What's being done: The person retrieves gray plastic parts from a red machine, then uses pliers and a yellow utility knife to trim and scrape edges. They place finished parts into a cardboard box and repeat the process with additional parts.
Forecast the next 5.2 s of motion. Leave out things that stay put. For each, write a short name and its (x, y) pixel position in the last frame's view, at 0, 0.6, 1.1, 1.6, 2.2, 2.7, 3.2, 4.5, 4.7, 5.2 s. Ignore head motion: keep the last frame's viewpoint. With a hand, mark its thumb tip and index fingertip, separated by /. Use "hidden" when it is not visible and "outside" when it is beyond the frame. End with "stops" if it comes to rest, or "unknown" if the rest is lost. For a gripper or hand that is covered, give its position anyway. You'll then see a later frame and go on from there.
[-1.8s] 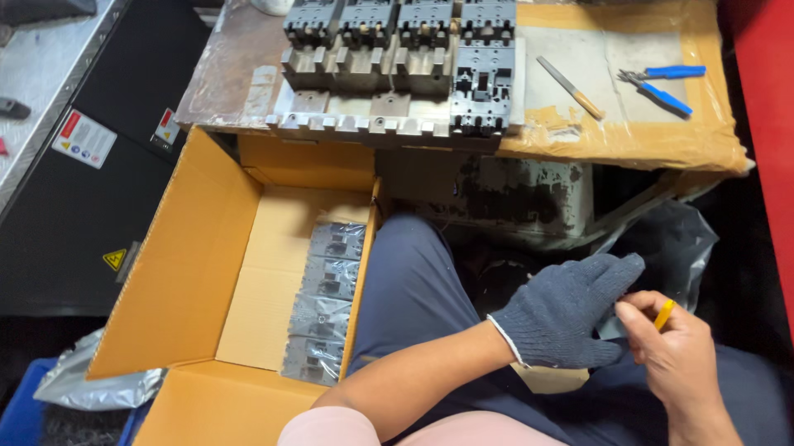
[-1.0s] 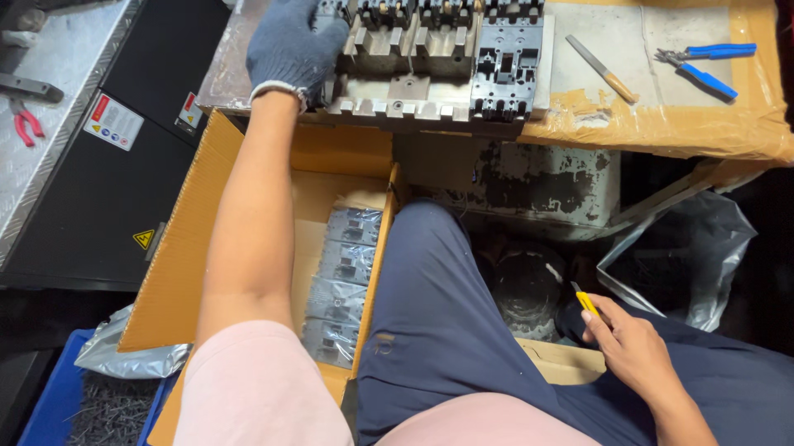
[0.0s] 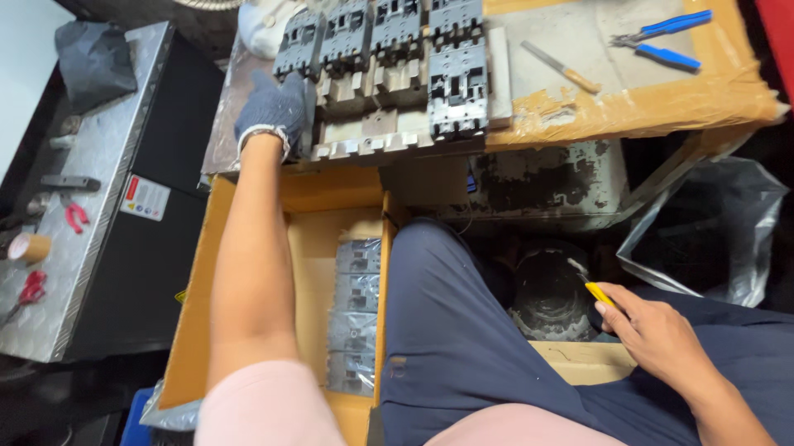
gray plastic breaker housing: (295, 118) (291, 136) stops
gray plastic breaker housing: (458, 89) (473, 77) (605, 233) (615, 294) (630, 291) (610, 273) (571, 231) (554, 330) (561, 328) (538, 288)
yellow utility knife: (600, 295) (606, 297) (682, 250) (593, 57) (586, 96) stops
small clear plastic bag: hidden hidden hidden hidden hidden hidden outside (630, 344) (628, 341) (596, 308)
left hand: (292, 72)/(265, 81) (488, 71)/(433, 46) (573, 251)/(576, 202) (591, 296)/(593, 288) (602, 290)/(606, 287) (590, 277)/(596, 265) (551, 230)/(611, 190) (528, 315)/(562, 315) (542, 317)/(572, 315) (517, 280)/(543, 276)
right hand: (597, 303)/(596, 282) (608, 306)/(604, 286) (667, 246)/(674, 225) (592, 71)/(597, 53) outside unknown

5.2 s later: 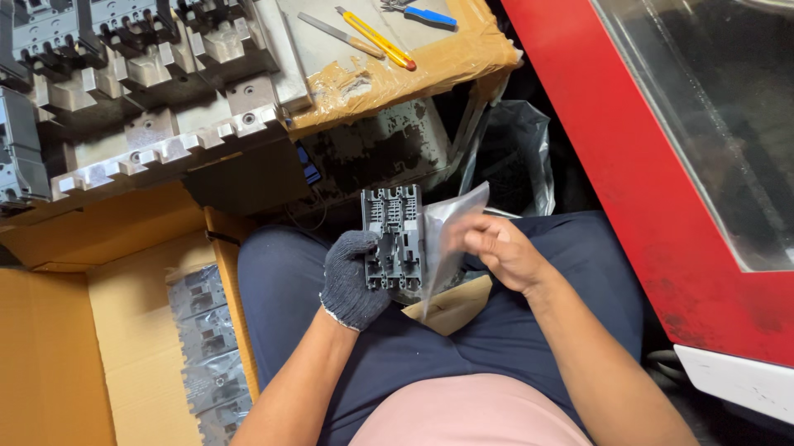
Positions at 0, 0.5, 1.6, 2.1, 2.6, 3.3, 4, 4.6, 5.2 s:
gray plastic breaker housing: (393, 238) (394, 228) (445, 289) (437, 255) (439, 256) (430, 245) (441, 247) (446, 248) (446, 280)
small clear plastic bag: (449, 238) (443, 253) (465, 233) (456, 216) (445, 215) (430, 209) (444, 232) (449, 237) (445, 275)
left hand: (370, 237)/(394, 225) (381, 228)/(399, 206) (434, 271)/(462, 244) (426, 250)/(433, 211) (428, 250)/(434, 210) (420, 236)/(424, 221) (422, 241)/(430, 225) (453, 264)/(425, 219) (439, 250)/(444, 229)
right hand: (471, 239)/(452, 232) (445, 247)/(439, 251) (490, 198)/(474, 211) (483, 202)/(467, 214) (465, 209)/(447, 219) (448, 237)/(450, 216) (452, 232)/(466, 240) (476, 220)/(483, 234) (461, 241)/(457, 230)

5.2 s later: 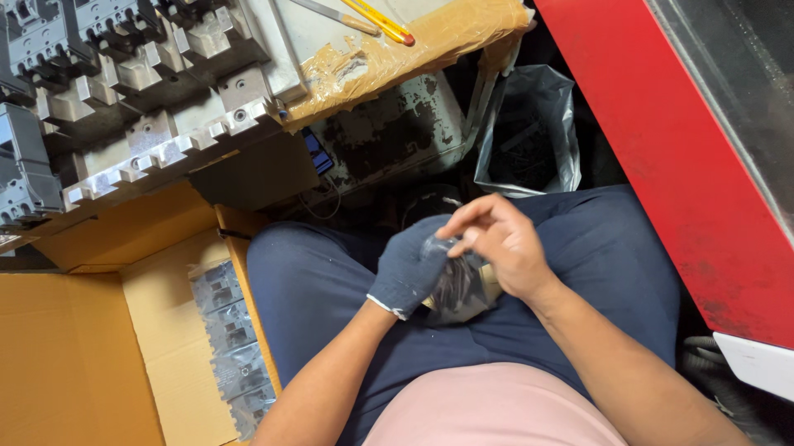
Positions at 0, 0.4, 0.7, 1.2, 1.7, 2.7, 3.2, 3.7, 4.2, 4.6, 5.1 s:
gray plastic breaker housing: (457, 275) (437, 276) (446, 263) (453, 234) (220, 236) (208, 233) (202, 242) (186, 250) stops
small clear plastic bag: (455, 270) (440, 272) (446, 258) (453, 230) (222, 235) (209, 233) (203, 241) (186, 250) stops
left hand: (448, 243)/(453, 220) (406, 216)/(418, 205) (410, 222)/(419, 200) (451, 236)/(440, 201) (231, 251)/(202, 229) (177, 230)/(166, 229) (184, 247)/(167, 236) (453, 241)/(451, 215) (477, 234)/(498, 221) (463, 230)/(477, 206) (465, 229)/(479, 213)
right hand: (471, 233)/(466, 222) (458, 240)/(405, 279) (454, 251)/(418, 265) (458, 255)/(467, 217) (418, 283)/(410, 254) (413, 290)/(407, 269) (415, 290)/(411, 268) (442, 282)/(436, 258) (431, 273)/(431, 263) (423, 260)/(433, 258) (426, 265)/(426, 260)

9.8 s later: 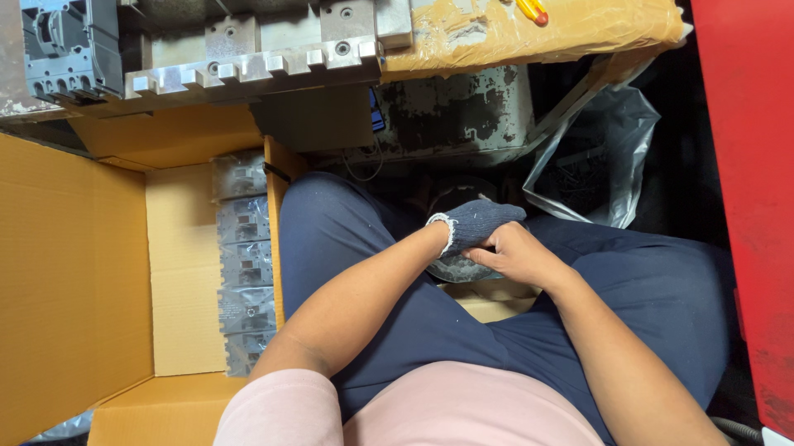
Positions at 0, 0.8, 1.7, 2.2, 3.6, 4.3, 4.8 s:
red sliding machine door with window: (748, 173) (748, 173) (748, 173) outside outside outside outside
left hand: (507, 234)/(522, 214) (508, 233)/(521, 216) (567, 260)/(549, 259) (580, 216)/(585, 192) unknown
right hand: (466, 254)/(464, 253) (467, 255)/(464, 253) outside outside unknown

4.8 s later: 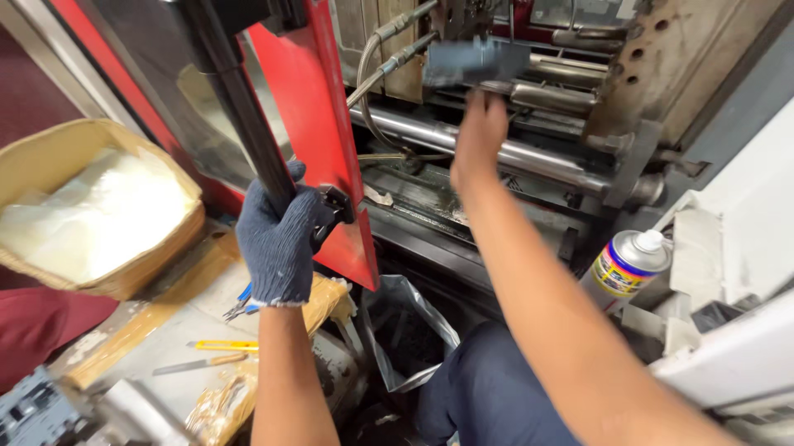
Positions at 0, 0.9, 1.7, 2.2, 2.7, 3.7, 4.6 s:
gray plastic housing with sprue: (474, 62) (413, 431) outside outside outside outside outside
blue-handled cutting pliers: (243, 304) (243, 304) (243, 304) (243, 304) (271, 354) outside (375, 417)
red sliding machine door with window: (254, 118) (393, 208) (373, 398) stops
left hand: (311, 195)/(299, 172) (564, 422)/(537, 324) outside/(352, 436) outside/(301, 442) outside/(278, 430) outside/(284, 445) outside
right hand: (478, 93)/(470, 96) (450, 438)/(446, 420) outside (253, 318)/(231, 288) unknown

